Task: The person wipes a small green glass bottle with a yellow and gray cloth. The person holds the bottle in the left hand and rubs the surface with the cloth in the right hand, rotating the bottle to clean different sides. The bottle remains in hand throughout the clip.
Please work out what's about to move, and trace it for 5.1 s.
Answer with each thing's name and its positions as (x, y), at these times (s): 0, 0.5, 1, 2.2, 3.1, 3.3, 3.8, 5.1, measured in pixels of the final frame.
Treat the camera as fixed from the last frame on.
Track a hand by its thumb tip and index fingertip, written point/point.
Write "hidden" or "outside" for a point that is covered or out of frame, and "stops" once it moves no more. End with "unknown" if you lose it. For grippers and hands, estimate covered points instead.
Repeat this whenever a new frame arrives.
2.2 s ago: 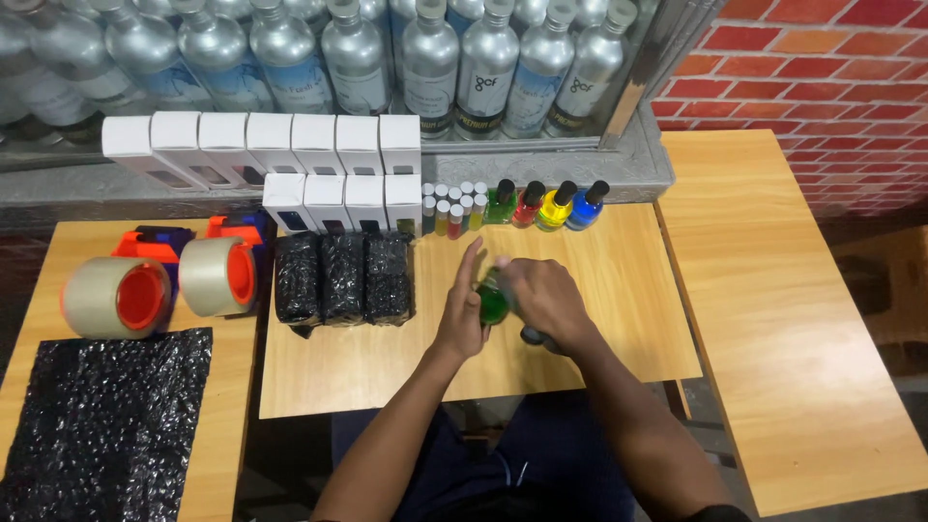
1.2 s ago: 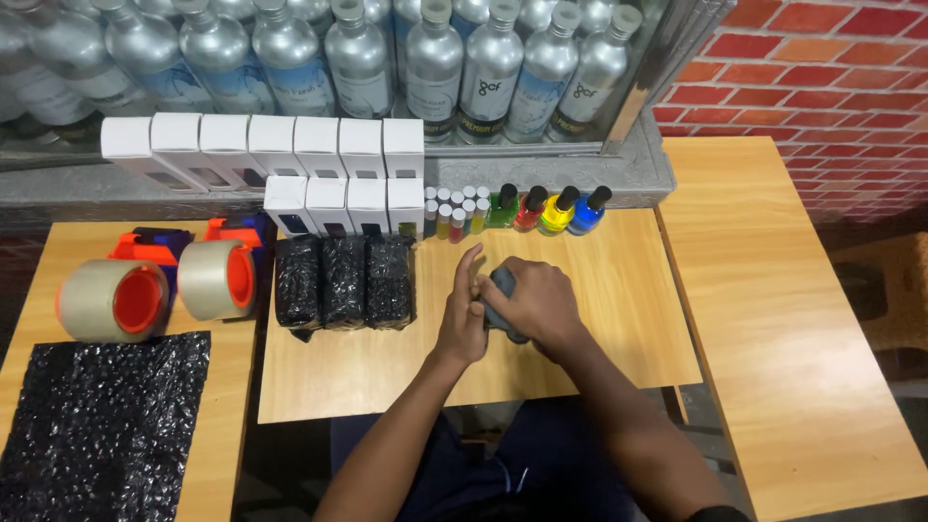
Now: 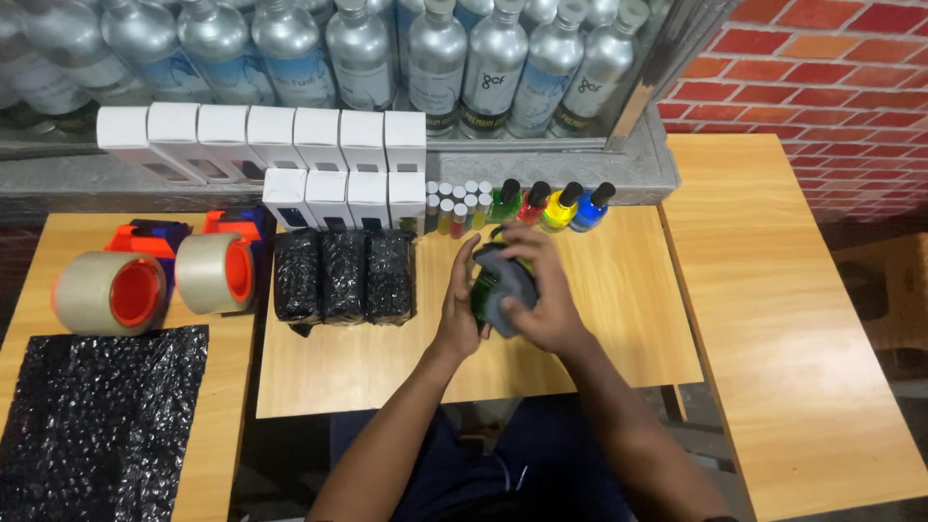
small green glass bottle with black cap: (484, 296) (488, 305) (480, 288) (506, 300) (497, 278) (498, 280) (508, 287) (499, 281)
gray and yellow cloth: (508, 289) (507, 303) (526, 312) (535, 306) (527, 326) (529, 325) (565, 294) (500, 319)
left hand: (451, 291)/(476, 233) (471, 304)/(485, 233) (428, 282)/(463, 227) (532, 324)/(521, 252) (528, 303)/(508, 259) (525, 307)/(504, 267) (531, 317)/(508, 273) (479, 278)/(505, 270)
right hand: (498, 304)/(498, 254) (488, 289)/(506, 279) (519, 294)/(528, 294) (527, 267)/(524, 262) (539, 268)/(526, 292) (549, 264)/(544, 271) (574, 240)/(569, 243) (485, 309)/(505, 263)

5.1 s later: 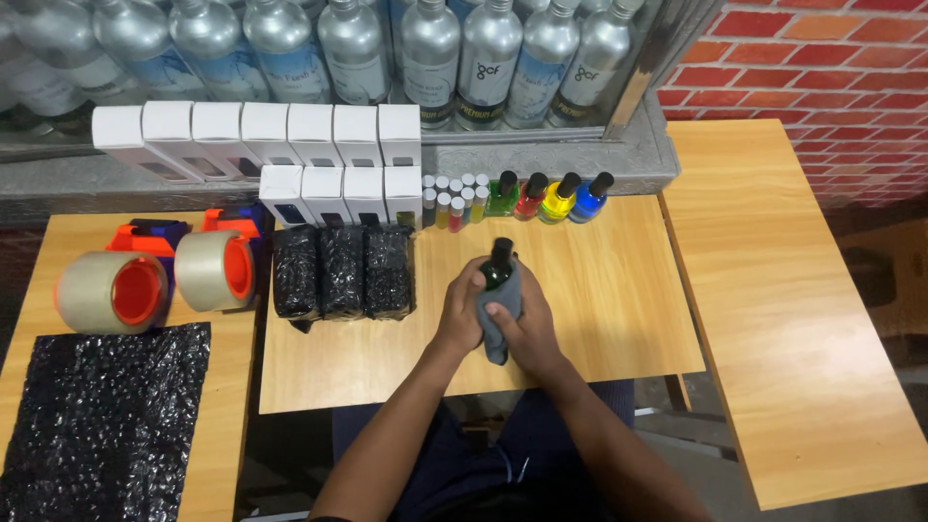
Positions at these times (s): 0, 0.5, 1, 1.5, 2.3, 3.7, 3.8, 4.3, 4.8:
small green glass bottle with black cap: (497, 274) (488, 274) (495, 277) (486, 275) (493, 299) (501, 288) (501, 297) (491, 295) (484, 301)
gray and yellow cloth: (499, 312) (527, 310) (497, 306) (490, 316) (514, 297) (563, 315) (573, 306) (500, 323) (509, 357)
left hand: (478, 271)/(504, 263) (466, 267)/(496, 257) (467, 269)/(498, 269) (456, 282)/(498, 259) (471, 280)/(499, 269) (471, 265)/(492, 260) (482, 267)/(494, 263) (471, 269)/(474, 269) (458, 265)/(464, 260)
right hand: (484, 302)/(503, 256) (522, 296)/(519, 272) (501, 270)/(489, 256) (483, 311)/(505, 259) (492, 259)/(493, 247) (572, 245)/(559, 281) (588, 236)/(567, 262) (486, 293)/(495, 260) (479, 335)/(500, 337)

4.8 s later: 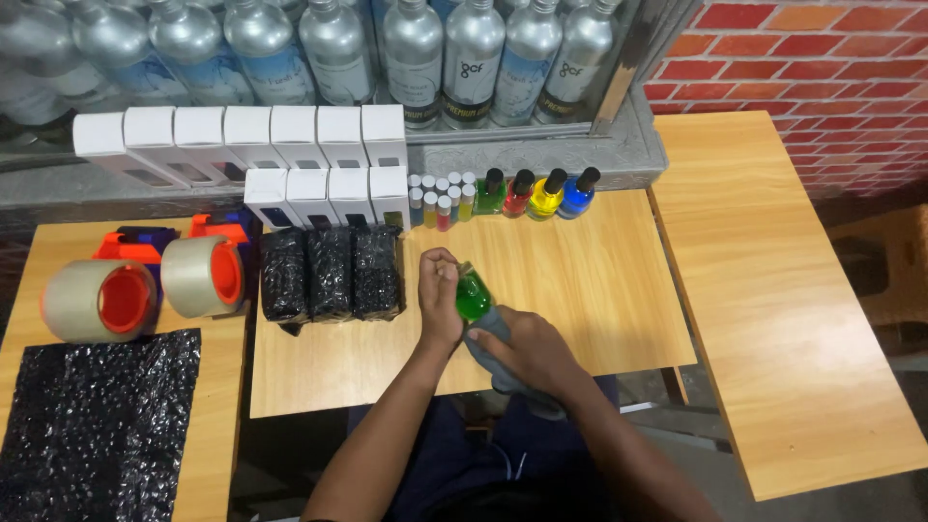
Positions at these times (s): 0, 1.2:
gray and yellow cloth: (502, 355) (537, 292)
left hand: (449, 265)/(455, 259) (472, 279)/(463, 254)
right hand: (471, 334)/(493, 335) (543, 252)/(550, 238)

